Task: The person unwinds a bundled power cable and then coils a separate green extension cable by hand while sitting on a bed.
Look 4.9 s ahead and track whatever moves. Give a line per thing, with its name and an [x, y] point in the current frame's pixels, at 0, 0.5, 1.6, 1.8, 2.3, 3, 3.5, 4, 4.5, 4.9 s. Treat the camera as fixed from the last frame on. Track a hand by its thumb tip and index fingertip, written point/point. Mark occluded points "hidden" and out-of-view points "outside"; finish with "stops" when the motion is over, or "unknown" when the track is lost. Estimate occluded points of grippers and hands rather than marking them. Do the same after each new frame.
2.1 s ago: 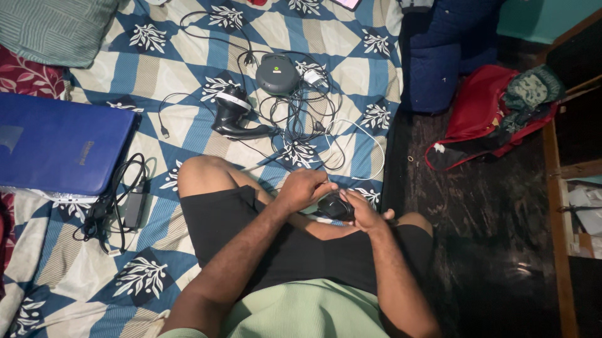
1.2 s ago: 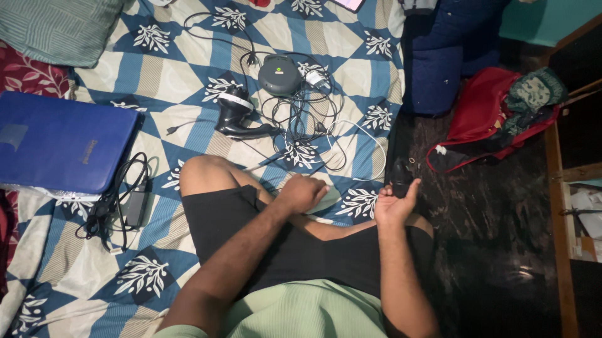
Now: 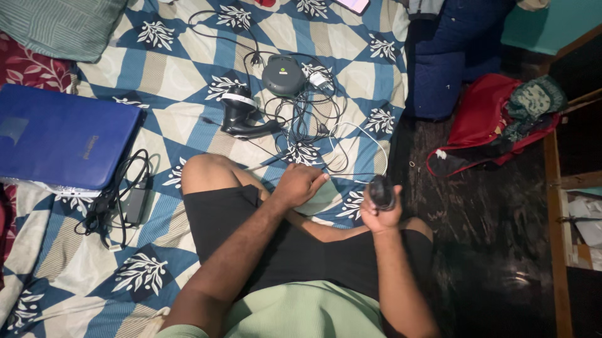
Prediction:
black wired mouse: [381, 192] [362, 178] [410, 189] [409, 182] [349, 200] [375, 187] [345, 190] [342, 207] [330, 181] [149, 146]
left hand: [327, 177]/[320, 182] [346, 211]/[337, 211] [332, 192]/[328, 193] [351, 225]/[339, 225] [353, 215]/[340, 213] [349, 201]/[340, 209] [339, 209]/[331, 203] [340, 211]/[336, 187] [324, 186]/[322, 174] [126, 146]/[146, 145]
right hand: [401, 187]/[377, 186] [363, 177]/[375, 169] [430, 195]/[407, 183] [427, 185]/[412, 180] [355, 190]/[354, 184] [395, 182]/[374, 182] [344, 191]/[350, 180] [349, 204]/[343, 194] [350, 194]/[346, 178] [348, 192]/[345, 183]

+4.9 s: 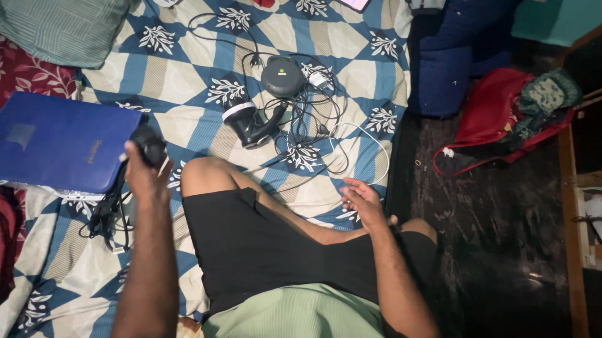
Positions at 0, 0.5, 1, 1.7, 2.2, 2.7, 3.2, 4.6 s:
black wired mouse: [149, 146] [162, 181] stops
black flashlight with white rim: [247, 124] [247, 124] [247, 124] [247, 124] [248, 124] [249, 133] [253, 137] [261, 148]
black power cord with plug: [225, 40] [225, 40] [225, 40] [225, 40] [225, 40] [225, 40] [225, 40] [240, 54]
left hand: [126, 146]/[147, 144] [170, 186]/[149, 173] [177, 193]/[168, 174] [225, 132]/[214, 118] [270, 146]/[264, 120] [275, 154]/[266, 136] [283, 167]/[280, 153] [297, 161]/[293, 164]
right hand: [347, 190]/[345, 181] [343, 195]/[342, 185] [342, 198]/[341, 187] [341, 198]/[343, 190] [338, 199]/[357, 176] [339, 199]/[344, 193] [338, 198]/[341, 192] [314, 95]/[305, 97]

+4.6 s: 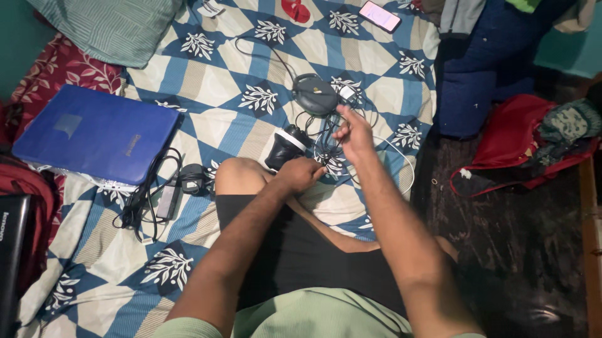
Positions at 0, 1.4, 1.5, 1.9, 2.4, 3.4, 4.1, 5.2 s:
round gray and green extension reel: [316, 95] [343, 131] [345, 133] [339, 146] [343, 147] [348, 158] [352, 167] [340, 167]
black power cord with plug: [282, 64] [353, 163] [354, 167] [364, 175] [341, 212] [344, 211] [358, 198] [344, 206]
left hand: [325, 168]/[320, 171] [363, 208]/[356, 219] [361, 215]/[354, 225] [330, 169]/[345, 173] [337, 164]/[339, 184] [332, 173]/[337, 182] [355, 190]/[363, 201] [349, 182]/[351, 201]
right hand: [348, 108]/[338, 109] [341, 109]/[331, 117] [343, 99]/[335, 105] [362, 105]/[346, 107] [347, 190]/[334, 195] [335, 220]/[326, 217] [352, 142]/[343, 137] [355, 201]/[345, 206]

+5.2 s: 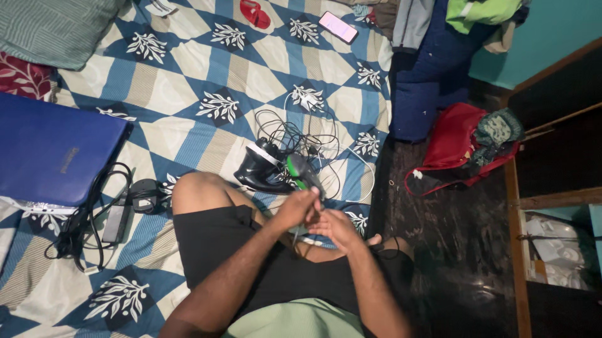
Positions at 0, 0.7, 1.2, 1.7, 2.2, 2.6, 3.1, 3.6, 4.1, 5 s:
round gray and green extension reel: [304, 175] [323, 199] [312, 200] [316, 193] stops
black power cord with plug: [312, 216] [346, 167] [316, 181] [329, 189] [362, 200] [377, 209] [348, 198] [352, 211] [358, 227] [322, 218]
left hand: [315, 190]/[317, 209] [312, 191]/[320, 197] [301, 184]/[310, 174] [316, 197]/[320, 190] [315, 195]/[317, 187] [320, 207]/[323, 199] [318, 229]/[330, 196] [318, 231]/[332, 197] [321, 242]/[320, 246] [319, 200]/[324, 211]
right hand: [321, 209]/[312, 214] [365, 165]/[352, 177] [327, 191]/[321, 178] [350, 192]/[340, 186] [418, 205]/[410, 203] [415, 200]/[438, 184] [361, 196]/[357, 187] [371, 197]/[370, 198] [384, 198]/[392, 189] [335, 200]/[328, 198]

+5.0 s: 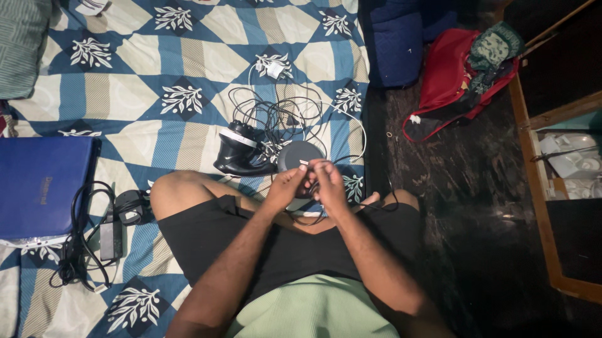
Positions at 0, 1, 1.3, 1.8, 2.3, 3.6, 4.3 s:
black power cord with plug: [309, 186] [356, 179] [330, 188] [317, 187] [350, 179] [316, 185] [334, 193]
left hand: [303, 169]/[311, 179] [325, 199]/[322, 176] [314, 177]/[317, 179] [310, 181]/[314, 173] [323, 197]/[326, 182] [312, 184]/[320, 166] [327, 210]/[329, 193]
right hand: [318, 165]/[311, 164] [387, 148]/[383, 142] [331, 166]/[332, 157] [307, 205]/[309, 184] [370, 156]/[360, 158] [305, 184]/[303, 179] [360, 152]/[352, 170]

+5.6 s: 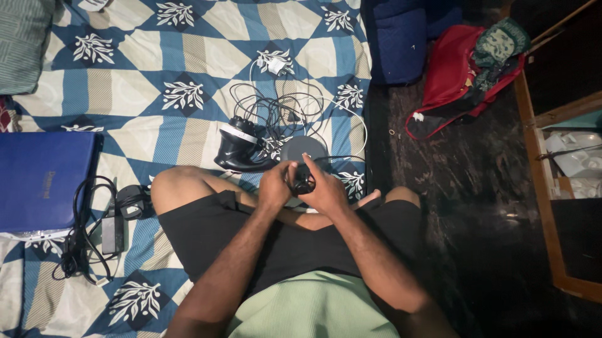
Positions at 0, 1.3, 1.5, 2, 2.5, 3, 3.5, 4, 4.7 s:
black power cord with plug: [302, 179] [334, 191] [351, 191] [298, 188] [307, 179] [319, 171] [328, 175] [350, 172] [324, 179]
left hand: [295, 164]/[295, 164] [317, 193]/[318, 185] [309, 171]/[301, 178] [288, 161]/[279, 173] [290, 171]/[285, 173] [303, 174]/[302, 168] [301, 176]/[299, 153] [321, 197]/[322, 185] [312, 179]/[308, 171]
right hand: [299, 192]/[306, 153] [360, 164]/[350, 187] [363, 195]/[356, 209] [288, 206]/[300, 199] [301, 185]/[306, 179] [312, 177]/[318, 169] [320, 166]/[319, 168] [364, 153]/[357, 149] [314, 189]/[317, 180]

